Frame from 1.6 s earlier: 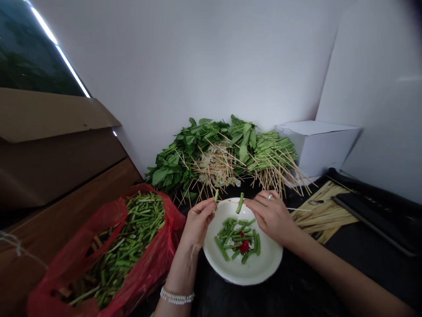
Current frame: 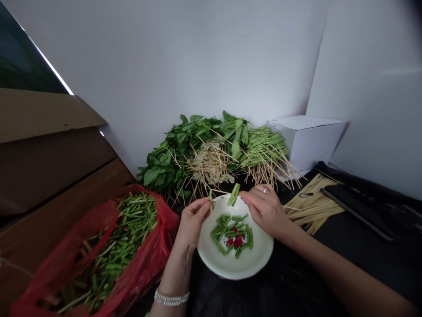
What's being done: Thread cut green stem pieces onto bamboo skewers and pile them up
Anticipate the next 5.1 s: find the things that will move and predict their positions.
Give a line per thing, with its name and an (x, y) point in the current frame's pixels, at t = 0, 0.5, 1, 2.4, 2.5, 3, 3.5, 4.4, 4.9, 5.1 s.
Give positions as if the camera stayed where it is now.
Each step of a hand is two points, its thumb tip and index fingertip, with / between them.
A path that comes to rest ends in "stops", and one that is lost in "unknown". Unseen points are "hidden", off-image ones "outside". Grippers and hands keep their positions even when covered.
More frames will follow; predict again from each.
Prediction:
bamboo skewer with green stem pieces: (235, 195) (232, 200) (232, 202) (234, 200) (233, 199) (234, 199) (233, 202) stops
cut green stem piece: (232, 194) (230, 200) (230, 202) (230, 199) (231, 199) (232, 198) (230, 202) stops
cut green stem piece: (211, 199) (205, 197) (207, 198) (228, 199) (227, 199) (228, 197) (227, 201) (227, 202) stops
left hand: (213, 204)/(212, 201) (206, 200)/(205, 196) (209, 202)/(208, 199) (215, 243)/(224, 245) (219, 241)/(227, 243) (212, 202)/(212, 198) (205, 200)/(204, 196) (208, 201)/(207, 197) (210, 203)/(208, 201) (211, 204)/(209, 202)
right hand: (248, 200)/(238, 199) (246, 203)/(236, 202) (247, 205)/(236, 205) (244, 203)/(237, 205) (245, 202)/(237, 204) (247, 202)/(237, 201) (247, 205)/(236, 203) (247, 206)/(236, 205) stops

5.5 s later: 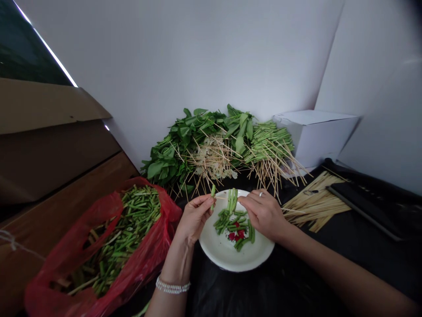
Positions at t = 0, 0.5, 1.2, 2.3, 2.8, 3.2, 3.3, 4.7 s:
cut green stem piece: (213, 195) (224, 200) (227, 193) (229, 191) (226, 196) stops
left hand: (214, 199)/(212, 197) (226, 205)/(224, 202) (226, 233)/(231, 223) (211, 196)/(212, 190) (209, 195)/(209, 187) (210, 196)/(210, 189) (211, 196)/(210, 189) (211, 198)/(209, 196)
right hand: (248, 203)/(238, 204) (246, 204)/(237, 206) (248, 199)/(239, 197) (250, 197)/(241, 195) (249, 200)/(238, 198) stops

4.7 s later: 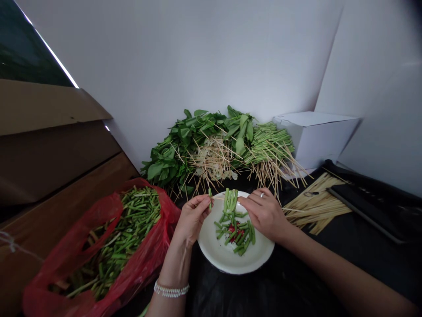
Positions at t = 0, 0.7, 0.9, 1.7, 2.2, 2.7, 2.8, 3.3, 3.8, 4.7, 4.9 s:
cut green stem piece: (210, 197) (224, 196) (225, 195) (224, 196) (223, 200) stops
left hand: (211, 199)/(209, 198) (224, 211)/(225, 210) (224, 225)/(229, 224) (212, 198)/(211, 193) (207, 196)/(205, 189) (210, 197)/(207, 190) (210, 197)/(209, 190) (210, 197)/(209, 190) (210, 197)/(208, 190) (209, 197)/(207, 193) (211, 198)/(208, 194)

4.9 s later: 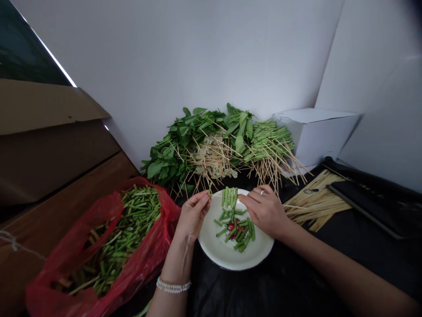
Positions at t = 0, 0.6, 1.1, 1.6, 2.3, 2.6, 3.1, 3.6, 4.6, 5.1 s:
cut green stem piece: (210, 193) (211, 192) (214, 192) (224, 189) (225, 189) (223, 190) (222, 194) (222, 194) hidden hidden
cut green stem piece: hidden hidden hidden hidden (223, 220) (207, 191) (206, 192) (208, 192) (219, 194) (222, 189)
left hand: (211, 196)/(208, 192) (211, 197)/(208, 194) (217, 200)/(214, 198) (224, 213)/(227, 210) (225, 219)/(229, 218) (209, 196)/(207, 192) (208, 195)/(206, 191) (209, 197)/(206, 192) (224, 205)/(221, 201) (230, 236)/(234, 234)

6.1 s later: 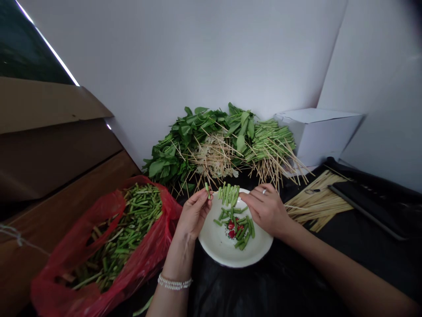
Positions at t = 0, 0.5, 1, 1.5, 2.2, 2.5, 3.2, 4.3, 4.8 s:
cut green stem piece: (207, 188) (209, 189) (212, 191) (214, 193) (222, 184) (221, 187) (219, 189) (220, 187) (219, 192)
left hand: (209, 193)/(208, 189) (211, 194)/(209, 190) (213, 197)/(210, 193) (215, 199)/(213, 197) (221, 210)/(225, 209) (232, 226)/(239, 228) (229, 225)/(239, 231) (219, 199)/(217, 191) (217, 196)/(216, 188)

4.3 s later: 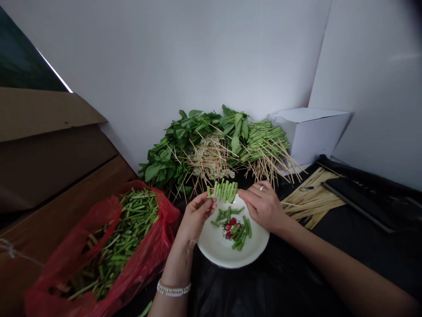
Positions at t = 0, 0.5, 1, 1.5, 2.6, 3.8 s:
bamboo skewer with green stem pieces: (233, 192) (232, 196) (231, 196) (231, 196) (231, 201) (283, 122)
cut green stem piece: (209, 193) (207, 192) (205, 191) (206, 190) (211, 195) (270, 96)
left hand: (214, 200)/(213, 193) (212, 198)/(212, 190) (209, 196)/(207, 189) (209, 197)/(207, 192) (212, 200)/(210, 200) (230, 208)/(230, 202)
right hand: (246, 196)/(237, 194) (243, 199)/(236, 197) (244, 199)/(235, 198) (244, 199)/(235, 198) (245, 202)/(235, 204) (294, 149)/(288, 154)

